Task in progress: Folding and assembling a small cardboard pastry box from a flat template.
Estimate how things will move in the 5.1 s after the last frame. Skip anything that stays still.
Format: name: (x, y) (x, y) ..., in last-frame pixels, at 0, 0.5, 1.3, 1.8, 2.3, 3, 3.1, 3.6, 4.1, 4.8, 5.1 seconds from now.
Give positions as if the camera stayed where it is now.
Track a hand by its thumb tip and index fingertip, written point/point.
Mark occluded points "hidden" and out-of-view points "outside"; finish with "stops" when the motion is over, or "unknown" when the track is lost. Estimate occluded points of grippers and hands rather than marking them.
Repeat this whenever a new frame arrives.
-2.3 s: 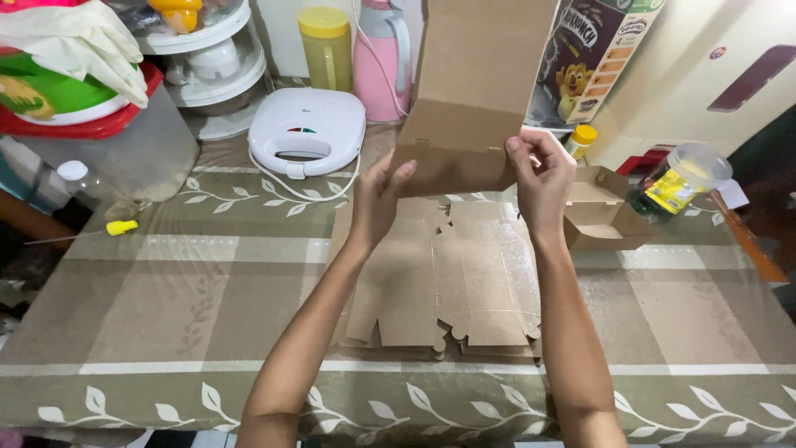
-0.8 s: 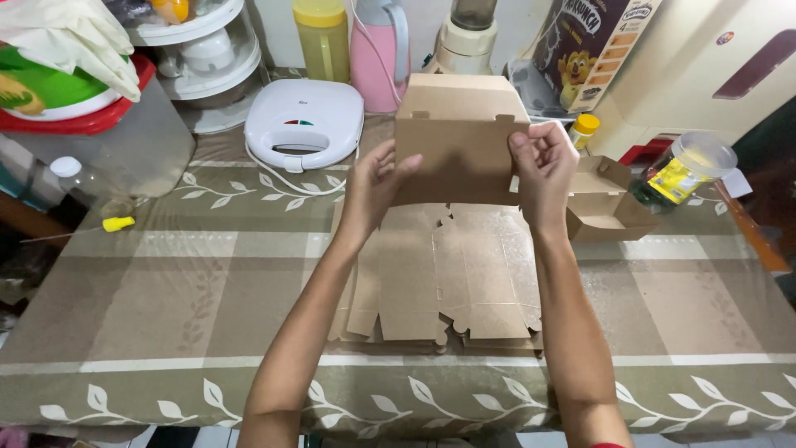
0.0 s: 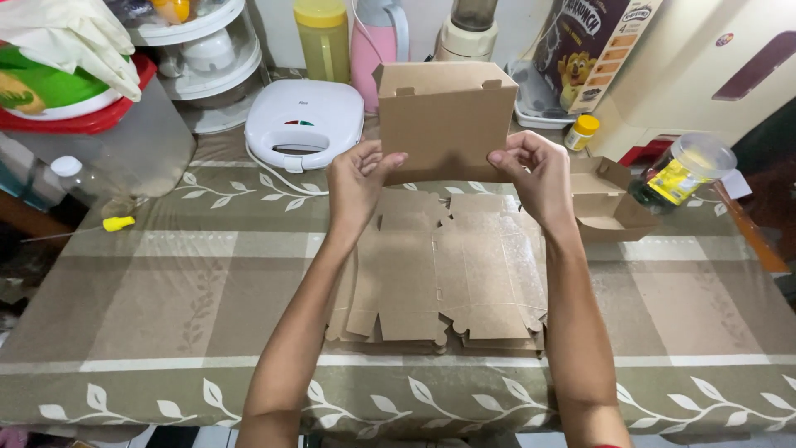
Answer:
brown cardboard pastry box template: (446, 122) (479, 99) (431, 111) (436, 112) (454, 109) (445, 179) (444, 181) (435, 183) (420, 204) (412, 202) (410, 212)
left hand: (402, 157)/(396, 143) (415, 153)/(382, 111) (387, 146)/(388, 138) (398, 153)/(398, 144) (417, 164)/(416, 161) (425, 208)/(417, 157) (414, 203)/(411, 171) (419, 183)/(424, 171) (414, 190)/(417, 175) (410, 173)/(412, 167) (407, 175)/(409, 166)
right hand: (489, 156)/(497, 152) (518, 136)/(522, 139) (503, 133)/(520, 113) (481, 147)/(484, 126) (496, 145)/(498, 118) (505, 156)/(481, 153) (505, 154)/(481, 152) (461, 164)/(456, 142) (437, 190)/(436, 163) (432, 171)/(440, 151) (434, 175)/(422, 166)

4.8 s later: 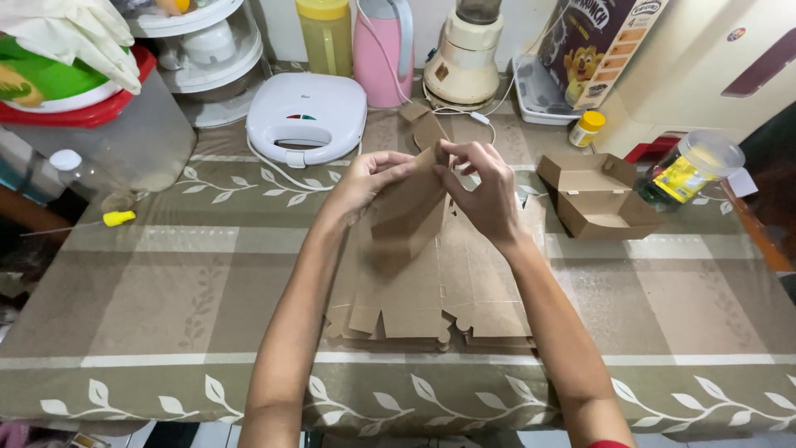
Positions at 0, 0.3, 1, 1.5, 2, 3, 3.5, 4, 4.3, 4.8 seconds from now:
brown cardboard pastry box template: (415, 197) (413, 207) (412, 209) (409, 207) (406, 207) (400, 154) (391, 150) (390, 129) (387, 129) (387, 135)
left hand: (413, 168)/(416, 161) (411, 169)/(412, 160) (408, 170)/(409, 157) (410, 172)/(410, 161) (410, 174)/(409, 162) (401, 140)/(389, 131) (397, 134)/(389, 127) (418, 144)/(408, 135) (421, 145)/(414, 133) (428, 155)/(423, 151)
right hand: (436, 166)/(445, 145) (438, 170)/(426, 161) (441, 174)/(426, 172) (440, 179)/(427, 182) (438, 181)/(428, 184) (401, 214)/(394, 165) (418, 212)/(405, 187) (430, 180)/(437, 174) (433, 167)/(446, 169) (438, 163)/(451, 163)

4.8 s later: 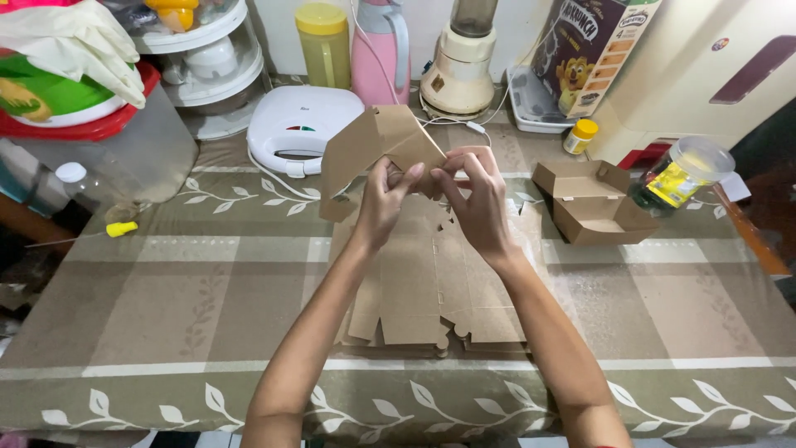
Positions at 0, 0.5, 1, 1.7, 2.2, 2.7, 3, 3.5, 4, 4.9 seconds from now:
brown cardboard pastry box template: (383, 144) (385, 145) (399, 160) (427, 187) (423, 185) (425, 184) (427, 178) (428, 162) (423, 188) (430, 191)
left hand: (424, 163)/(419, 160) (429, 163)/(418, 161) (423, 170)/(416, 157) (430, 195)/(424, 177) (425, 190)/(417, 167) (423, 196)/(416, 173) (427, 176)/(430, 164) (449, 197)/(437, 194) (435, 198)/(427, 176) (424, 176)/(420, 176)
right hand: (434, 171)/(446, 172) (444, 169)/(450, 169) (438, 176)/(442, 173) (426, 227)/(433, 187) (419, 216)/(435, 188) (420, 216)/(436, 191) (438, 188)/(448, 169) (501, 130)/(482, 141) (431, 181)/(431, 143) (442, 174)/(461, 152)

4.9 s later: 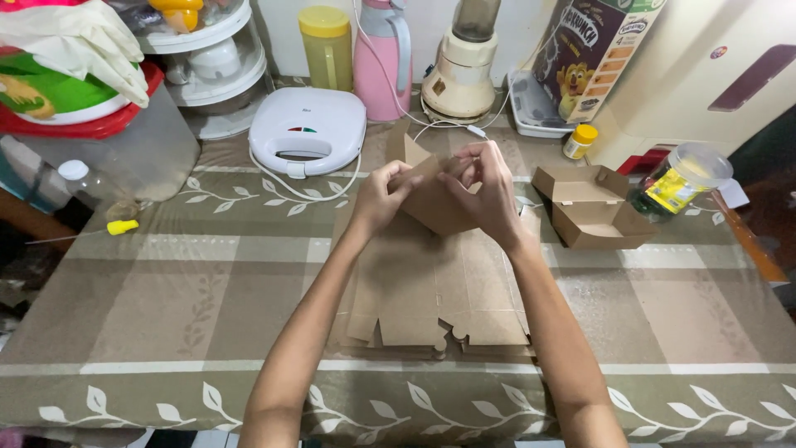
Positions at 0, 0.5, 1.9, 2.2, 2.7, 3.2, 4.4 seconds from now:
brown cardboard pastry box template: (429, 193) (402, 202) (395, 206) (393, 206) (392, 207) (394, 207) (401, 173)
left hand: (424, 178)/(420, 177) (401, 183)/(407, 174) (394, 183)/(396, 184) (398, 185)/(400, 183) (398, 187)/(400, 186) (400, 186)/(397, 176) (416, 151)/(400, 145)
right hand: (442, 175)/(460, 154) (426, 190)/(421, 168) (436, 187)/(409, 184) (432, 188)/(407, 185) (428, 191)/(407, 190) (432, 190)/(419, 191) (405, 205)/(415, 154)

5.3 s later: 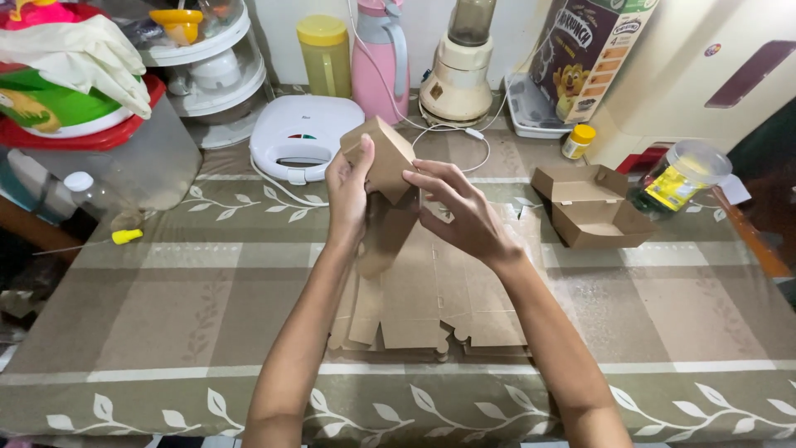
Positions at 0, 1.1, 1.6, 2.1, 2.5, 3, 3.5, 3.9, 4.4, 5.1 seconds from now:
brown cardboard pastry box template: (388, 182) (397, 178) (394, 186) (401, 179) (418, 189) (417, 193) (449, 152) (445, 149) (425, 194) (414, 153)
left hand: (366, 136)/(376, 145) (411, 174)/(405, 161) (408, 173)/(402, 168) (410, 179)/(406, 177) (450, 219)/(426, 183) (436, 192)/(423, 185) (375, 146)/(367, 123) (387, 156)/(385, 144) (410, 165)/(404, 159) (413, 177)/(415, 174)
right hand: (414, 207)/(403, 175) (427, 188)/(446, 187) (435, 180)/(439, 178) (425, 198)/(430, 166) (424, 213)/(420, 159) (431, 215)/(418, 167) (467, 178)/(504, 103) (457, 189)/(498, 112) (430, 193)/(435, 169) (436, 181)/(433, 186)

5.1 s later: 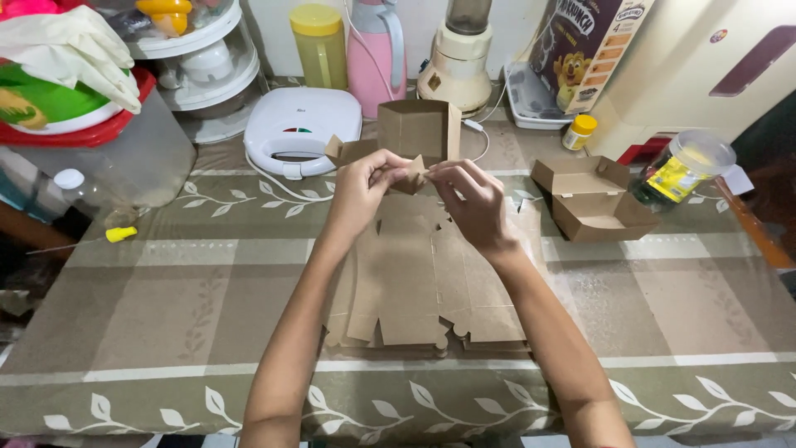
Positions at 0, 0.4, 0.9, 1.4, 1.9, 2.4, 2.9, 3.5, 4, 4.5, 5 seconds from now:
brown cardboard pastry box template: (410, 144) (409, 140) (411, 145) (418, 148) (423, 155) (428, 157) (431, 166) (443, 187) (443, 187) (441, 186) (440, 205)
left hand: (409, 169)/(411, 166) (408, 175)/(416, 171) (406, 183)/(422, 178) (408, 182)/(422, 173) (412, 186)/(422, 176) (420, 190)/(426, 178) (423, 209)/(420, 196) (421, 243)/(421, 230) (431, 232)/(432, 234) (435, 241)/(436, 222) (408, 201)/(423, 200)
right hand: (433, 173)/(430, 178) (433, 179)/(429, 183) (433, 180)/(429, 187) (431, 178)/(425, 182) (436, 179)/(428, 185) (435, 183)/(428, 185) (432, 186)/(429, 182) (423, 233)/(423, 233) (439, 230)/(434, 231) (439, 219)/(427, 221) (454, 236)/(450, 232)

